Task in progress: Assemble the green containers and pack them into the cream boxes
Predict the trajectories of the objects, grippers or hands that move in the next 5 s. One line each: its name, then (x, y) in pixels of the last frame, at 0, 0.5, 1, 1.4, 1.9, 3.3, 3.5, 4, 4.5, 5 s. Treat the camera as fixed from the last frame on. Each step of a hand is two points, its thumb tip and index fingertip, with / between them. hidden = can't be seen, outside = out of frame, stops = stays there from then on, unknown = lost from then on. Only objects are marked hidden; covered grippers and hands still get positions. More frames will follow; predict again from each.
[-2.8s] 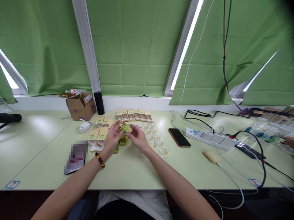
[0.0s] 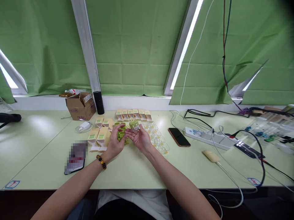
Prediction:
green-lidded clear container with yellow ring: (134, 125) (137, 124) (127, 127) (125, 128) (133, 148) (134, 150) stops
cream box with green label: (119, 114) (119, 114) (119, 114) (119, 114) (119, 114) (119, 114) (118, 110) (135, 114) (135, 121) (131, 124)
left hand: (127, 134)/(125, 125) (126, 133)/(125, 127) (125, 131)/(123, 124) (126, 132)/(123, 124) (135, 154)/(135, 145) (125, 115)/(123, 112) (121, 115)/(118, 113) (130, 133)/(133, 120) (127, 130)/(123, 122) (128, 132)/(122, 125)
right hand: (141, 122)/(131, 127) (140, 122)/(134, 127) (128, 131)/(132, 123) (133, 133)/(133, 124) (144, 124)/(146, 119) (146, 126)/(145, 122) (146, 126)/(145, 122) (136, 120)/(142, 115) (135, 128)/(139, 120) (133, 132)/(135, 123)

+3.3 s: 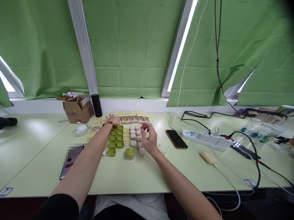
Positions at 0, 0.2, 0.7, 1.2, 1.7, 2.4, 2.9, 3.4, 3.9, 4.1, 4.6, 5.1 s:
cream box with green label: (116, 117) (115, 112) (131, 117) (131, 124) (127, 128) (124, 128) (125, 128) (125, 135) (125, 136) (125, 135) (120, 127) (125, 129)
left hand: (123, 118)/(121, 114) (118, 117)/(116, 115) (127, 136)/(130, 123) (124, 133)/(120, 125) (125, 135)/(119, 128) (119, 133)/(121, 127) (123, 137)/(124, 128) (124, 137)/(122, 128) (120, 140)/(119, 140) (122, 139)/(120, 134) (118, 130)/(112, 122) unknown
right hand: (143, 129)/(142, 125) (143, 129)/(142, 124) (133, 123)/(139, 117) (132, 131)/(136, 123) (129, 135)/(132, 126) (131, 134)/(128, 128) (131, 135)/(130, 128) (132, 138)/(133, 131) (134, 136)/(135, 128) (134, 135)/(135, 127) (133, 136)/(131, 126) (131, 137)/(128, 128)

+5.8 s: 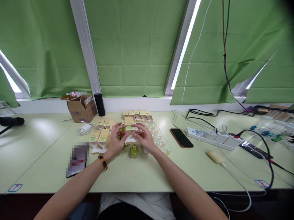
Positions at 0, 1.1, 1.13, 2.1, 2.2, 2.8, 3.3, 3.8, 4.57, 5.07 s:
green-lidded clear container with yellow ring: (135, 152) (135, 152) (135, 152) (135, 152) (135, 152) (135, 152) (135, 152) (135, 152) (135, 150) (144, 127)
cream box with green label: (130, 129) (131, 128) (131, 128) (129, 126) (129, 126) (129, 126) (130, 122) (122, 122) (121, 124) (134, 136)
right hand: (133, 134)/(132, 126) (134, 132)/(133, 126) (134, 133)/(133, 126) (132, 136)/(131, 127) (132, 135)/(131, 127) (133, 134)/(131, 128) (132, 137)/(128, 128) (133, 139)/(129, 130) (134, 156)/(134, 148) (145, 129)/(145, 122)

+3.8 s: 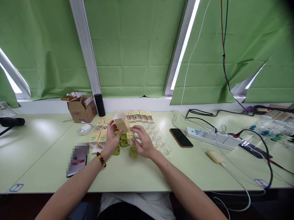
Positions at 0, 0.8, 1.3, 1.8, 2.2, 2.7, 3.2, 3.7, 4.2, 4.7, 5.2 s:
green-lidded clear container with yellow ring: (134, 152) (135, 150) (144, 128) (137, 133) (136, 136) (135, 141) (134, 147) (132, 148) (133, 149) (133, 149) hidden
cream box with green label: (122, 122) (121, 124) (134, 136) (136, 150) (135, 151) (135, 152) (134, 152) (133, 151) stops
left hand: (122, 129)/(116, 120) (122, 128)/(120, 123) (129, 141)/(127, 124) (132, 151)/(134, 143) (132, 140)/(131, 147) (127, 144)/(135, 136) (128, 144)/(136, 137) (127, 142)/(133, 137) (125, 142)/(131, 139) (129, 143)/(129, 140) (130, 144)/(128, 139)
right hand: (133, 139)/(129, 130) (134, 156)/(134, 148) (145, 130)/(144, 123) (139, 135)/(137, 129) (138, 137)/(135, 131) (137, 144)/(135, 138) (136, 141)/(136, 146) (134, 144)/(135, 146) (143, 138)/(138, 133) (139, 145)/(138, 135) (136, 147)/(135, 135)

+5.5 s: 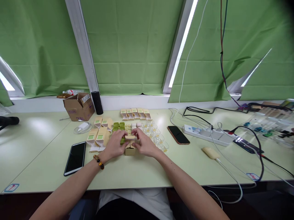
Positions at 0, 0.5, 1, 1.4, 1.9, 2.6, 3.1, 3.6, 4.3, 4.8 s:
cream box with green label: (130, 147) (130, 148) (130, 148) (130, 147) (130, 148) (130, 147) (130, 147) (131, 147) (122, 116) (116, 113)
left hand: (127, 142)/(127, 138) (123, 144)/(126, 142) (126, 148)/(126, 148) (125, 149)/(126, 149) (124, 149)/(125, 151) (120, 143)/(120, 147) (120, 144)/(122, 147) (132, 154)/(133, 139) (120, 122)/(124, 113) (116, 116)/(118, 111)
right hand: (134, 144)/(133, 135) (136, 145)/(135, 144) (136, 146)/(136, 147) (136, 147)/(135, 148) (136, 148)/(136, 151) (141, 142)/(139, 141) (140, 140)/(141, 140) (144, 135)/(144, 135) stops

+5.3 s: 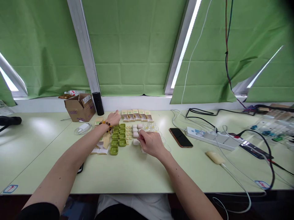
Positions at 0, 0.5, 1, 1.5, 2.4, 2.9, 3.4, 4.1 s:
green square lid: (114, 151) (114, 151) (114, 151) (114, 151) (124, 132) (129, 137) (129, 136) (130, 134)
left hand: (117, 123)/(118, 122) (120, 124)/(118, 121) (120, 122)/(118, 120) (118, 126)/(119, 124) (124, 136)/(124, 127) (129, 142)/(125, 131) (125, 135)/(125, 140) (125, 133)/(130, 136)
right hand: (141, 138)/(142, 139) (141, 138)/(142, 140) (141, 138)/(142, 140) (138, 142)/(137, 143) (137, 138)/(136, 139) (136, 139)/(134, 136) (133, 138)/(131, 133) (131, 139)/(130, 130)

